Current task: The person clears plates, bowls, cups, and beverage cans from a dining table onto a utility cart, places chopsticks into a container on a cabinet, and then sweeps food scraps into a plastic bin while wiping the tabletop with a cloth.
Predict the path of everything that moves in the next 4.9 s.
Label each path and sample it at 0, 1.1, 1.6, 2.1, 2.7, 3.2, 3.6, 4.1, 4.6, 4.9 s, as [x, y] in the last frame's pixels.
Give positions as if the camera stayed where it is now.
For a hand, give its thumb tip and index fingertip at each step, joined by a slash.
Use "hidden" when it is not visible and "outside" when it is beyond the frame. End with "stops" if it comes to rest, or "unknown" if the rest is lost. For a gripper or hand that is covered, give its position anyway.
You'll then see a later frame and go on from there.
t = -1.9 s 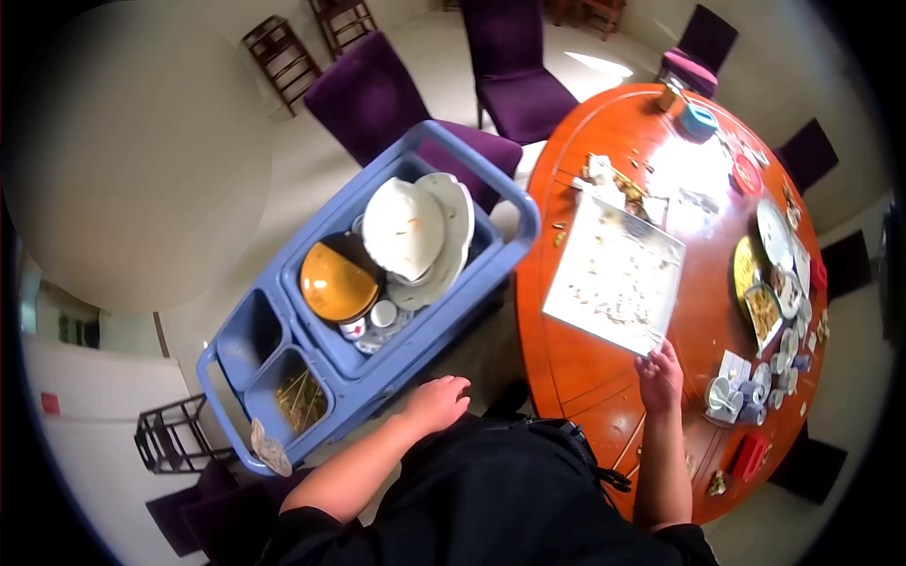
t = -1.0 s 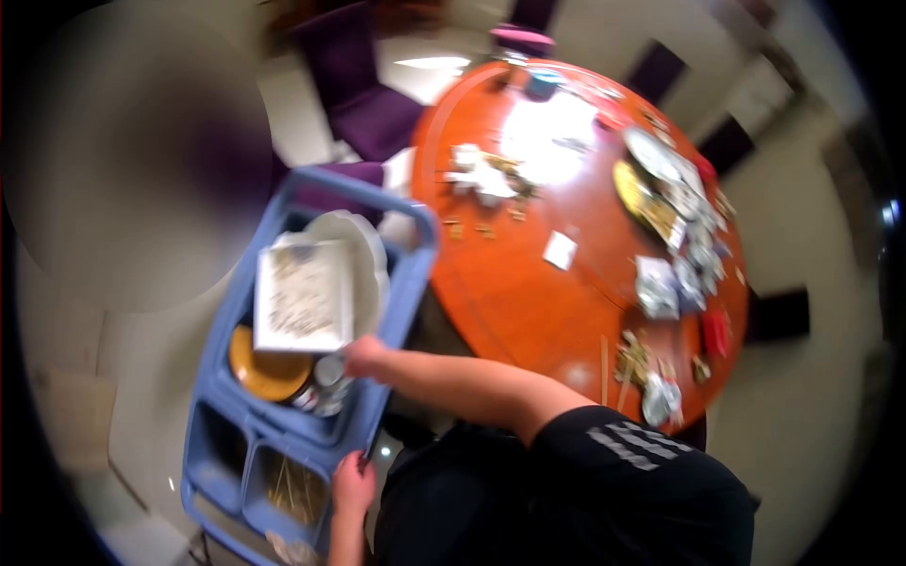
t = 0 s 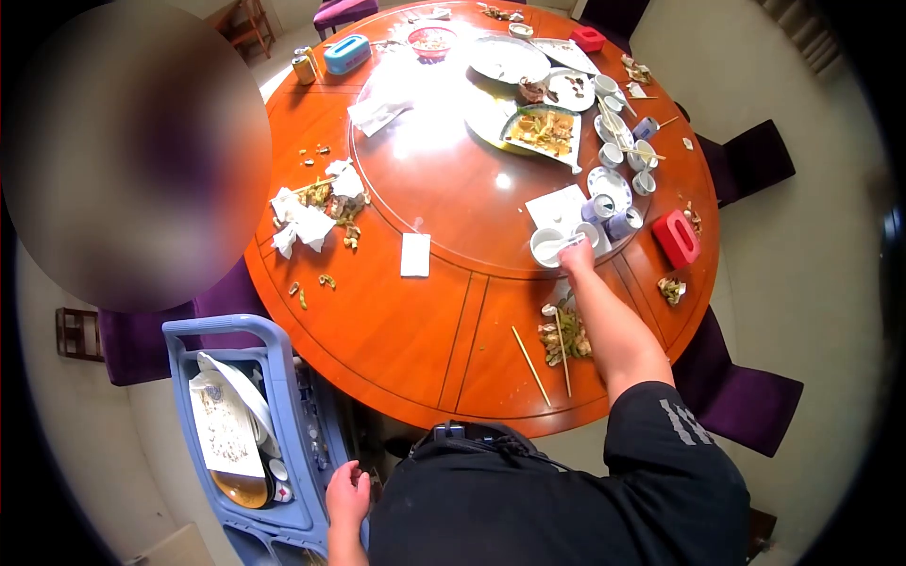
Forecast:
white bowl with spoon: [549, 248] [310, 527] [322, 499] stops
small white cup: [586, 235] [286, 509] [300, 484] stops
blue and white drink can: [624, 224] [624, 224] [624, 224] [624, 224] [624, 224] [583, 241] [472, 302] [355, 403] [325, 532] outside
blue and white drink can: [597, 211] [597, 211] [597, 211] [597, 211] [597, 211] [597, 211] [597, 211] [542, 219] [417, 346] [357, 483]
glass turntable: [491, 130] [491, 130] [491, 130] [491, 130] [498, 139] [434, 260] stops
left hand: [364, 477]/[354, 466] [344, 560]/[337, 553] [337, 541]/[329, 532] [344, 496]/[336, 484] [374, 482]/[365, 470] [374, 478]/[365, 466] [414, 431]/[394, 402] [384, 410]/[340, 386] [348, 531]/[314, 524] outside
right hand: [560, 253]/[571, 236] [301, 530]/[301, 518] [312, 517]/[308, 503] [535, 298]/[533, 299] [518, 260]/[508, 264] [577, 239]/[599, 219] [471, 320]/[476, 281] [517, 233]/[536, 191] [402, 395]/[397, 352] [350, 538]/[324, 515]

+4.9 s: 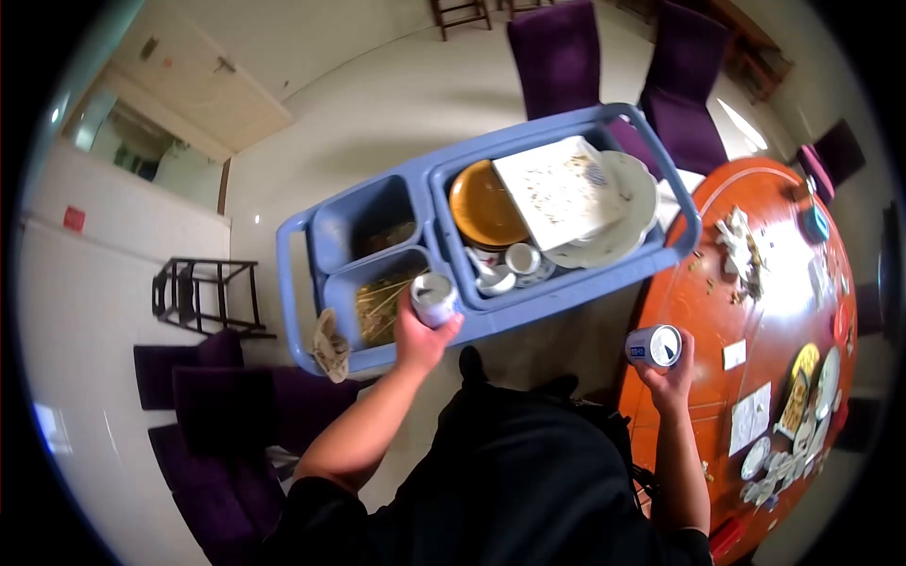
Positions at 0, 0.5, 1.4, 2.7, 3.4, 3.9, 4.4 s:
blue and white drink can: [433, 297] [383, 281] [329, 204] [332, 206] [326, 206] [390, 240] [543, 349]
blue and white drink can: [654, 345] [568, 322] hidden [566, 344] [564, 347] [567, 357] [562, 371]
left hand: [460, 318]/[426, 286] [385, 284]/[371, 271] [318, 191]/[349, 203] [319, 190]/[355, 209] [313, 191]/[349, 209] [391, 263]/[381, 227] [549, 374]/[561, 340]
right hand: [641, 363]/[667, 332] [525, 337]/[558, 299] unknown

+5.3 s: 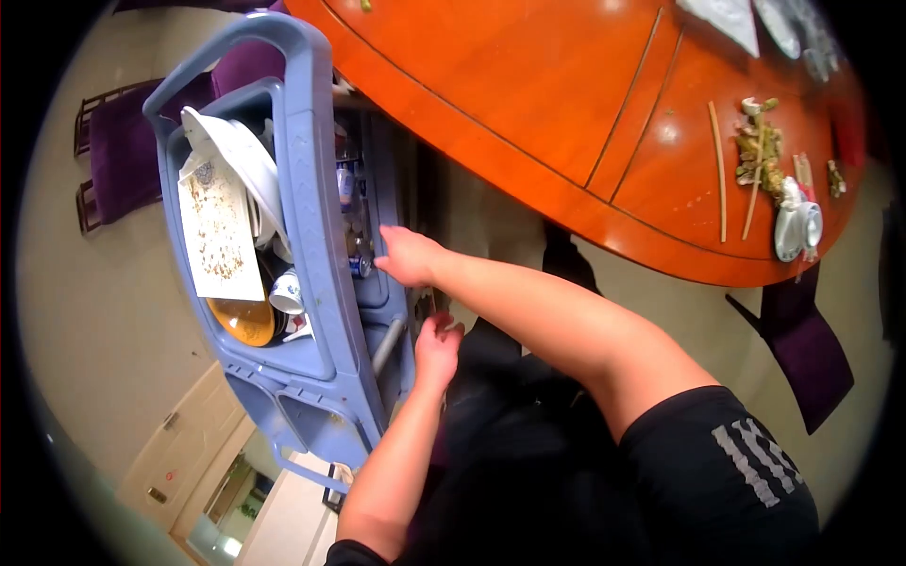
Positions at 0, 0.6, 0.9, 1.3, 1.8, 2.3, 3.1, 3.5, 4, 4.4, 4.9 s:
pair of wooden chopsticks: hidden [812, 41] [812, 41] [812, 41] [787, 37] [741, 136] [740, 164] stops
bundle of red-wrapped chopsticks: hidden [793, 189] [793, 189] [793, 189] [793, 189] [793, 189] [793, 189] [793, 189] [798, 192] [794, 205] [817, 221]
left hand: [457, 329]/[445, 314] [443, 305]/[445, 315] [454, 305]/[452, 308] [501, 277]/[495, 281] [535, 214]/[525, 217] [643, 112]/[633, 117] outside outside [604, 22]/[601, 35] [528, 152]/[530, 159] [609, 211]/[601, 214]
right hand: [378, 260]/[388, 227] [767, 86]/[758, 88] [778, 64]/[771, 69] [771, 65]/[766, 70] unknown

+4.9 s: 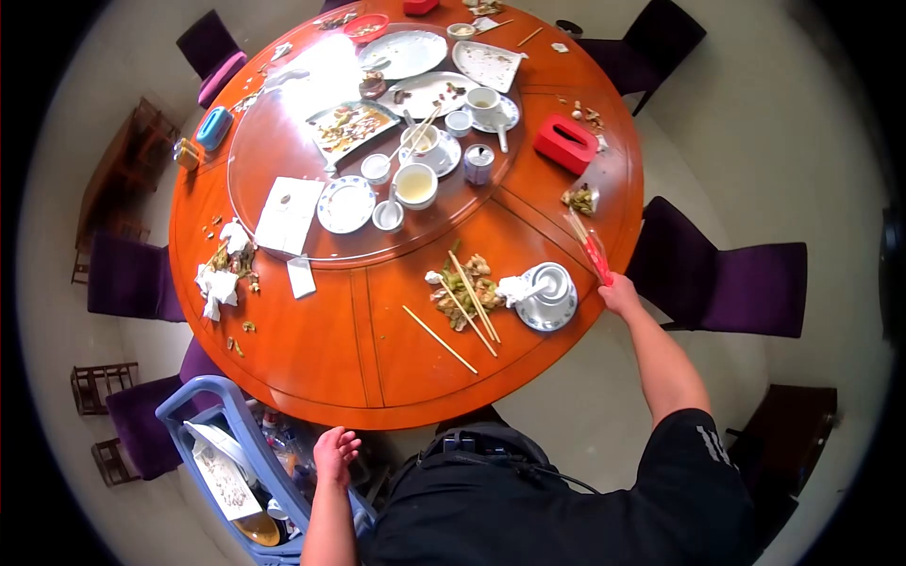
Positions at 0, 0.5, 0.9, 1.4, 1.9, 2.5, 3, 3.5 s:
bundle of red-wrapped chopsticks: [593, 252] [615, 390] [774, 349] [825, 391] [850, 381] [863, 366] [869, 387] [860, 388]
red chopstick wrapper: hidden [673, 409] [768, 394] [810, 445] hidden hidden hidden hidden
left hand: [337, 429]/[343, 429] [638, 402]/[641, 393] [771, 341]/[769, 341] [820, 402]/[817, 402] [845, 380]/[843, 381] [857, 349]/[855, 349] [842, 324]/[840, 321] [828, 332]/[827, 331]
right hand: [604, 289]/[609, 284] [630, 420]/[620, 434] [741, 400]/[741, 391] [819, 406]/[814, 402] [852, 380]/[851, 379] [863, 370]/[863, 371] [870, 389]/[869, 390] [858, 386]/[857, 389]

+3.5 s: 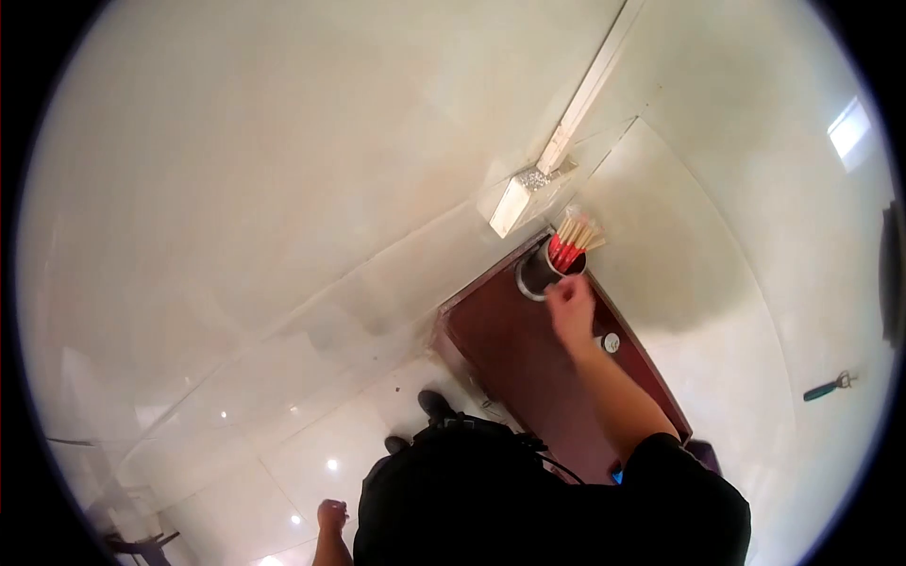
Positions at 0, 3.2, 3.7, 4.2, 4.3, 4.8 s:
left hand: [345, 510]/[344, 509] outside outside unknown

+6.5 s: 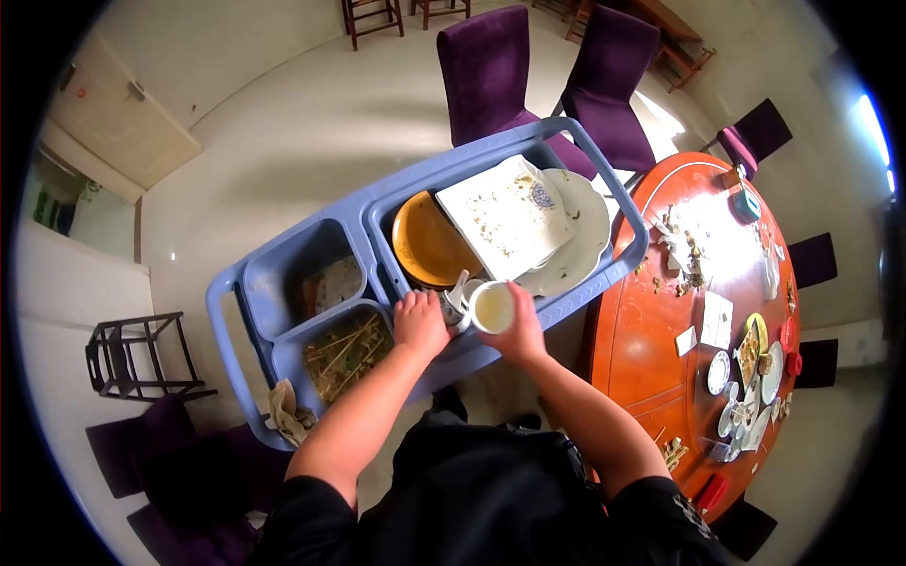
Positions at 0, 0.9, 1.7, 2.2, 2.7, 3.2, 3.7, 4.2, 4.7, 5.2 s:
white bowl of broth: [493, 307] [621, 280] hidden hidden hidden hidden hidden hidden hidden hidden
small white cup: [734, 367] [734, 367] [724, 342] [717, 337] [717, 337] [717, 337] [718, 332] [719, 340] [716, 344] [679, 299]
blue-patterned saucer: [718, 372] [718, 372] [718, 372] [718, 372] [718, 372] [718, 372] [726, 336] [725, 344] [722, 348] [684, 301]
pair of wooden chopsticks: [739, 383] [739, 383] [739, 383] [740, 381] [654, 405] [636, 410] stops
blue-patterned saucer with bowl and spoon: [727, 389] [727, 389] [727, 389] [727, 389] [727, 389] [731, 387] [730, 381] [728, 382] [735, 389] [711, 353]
left hand: [451, 329]/[434, 298] [634, 317]/[638, 293] [684, 316]/[685, 300] [685, 323]/[688, 307] [680, 326]/[685, 312] [702, 338]/[703, 327] [723, 332]/[721, 329] [723, 339]/[723, 336] [717, 335]/[719, 331] [679, 293]/[681, 290]
right hand: [489, 335]/[515, 284] [704, 357]/[705, 360] [734, 349]/[730, 350] [748, 370]/[752, 385] [681, 413]/[684, 413] [729, 395]/[726, 395] [728, 391]/[727, 391] [729, 396]/[728, 396] [733, 402]/[732, 402] [716, 375]/[715, 373]

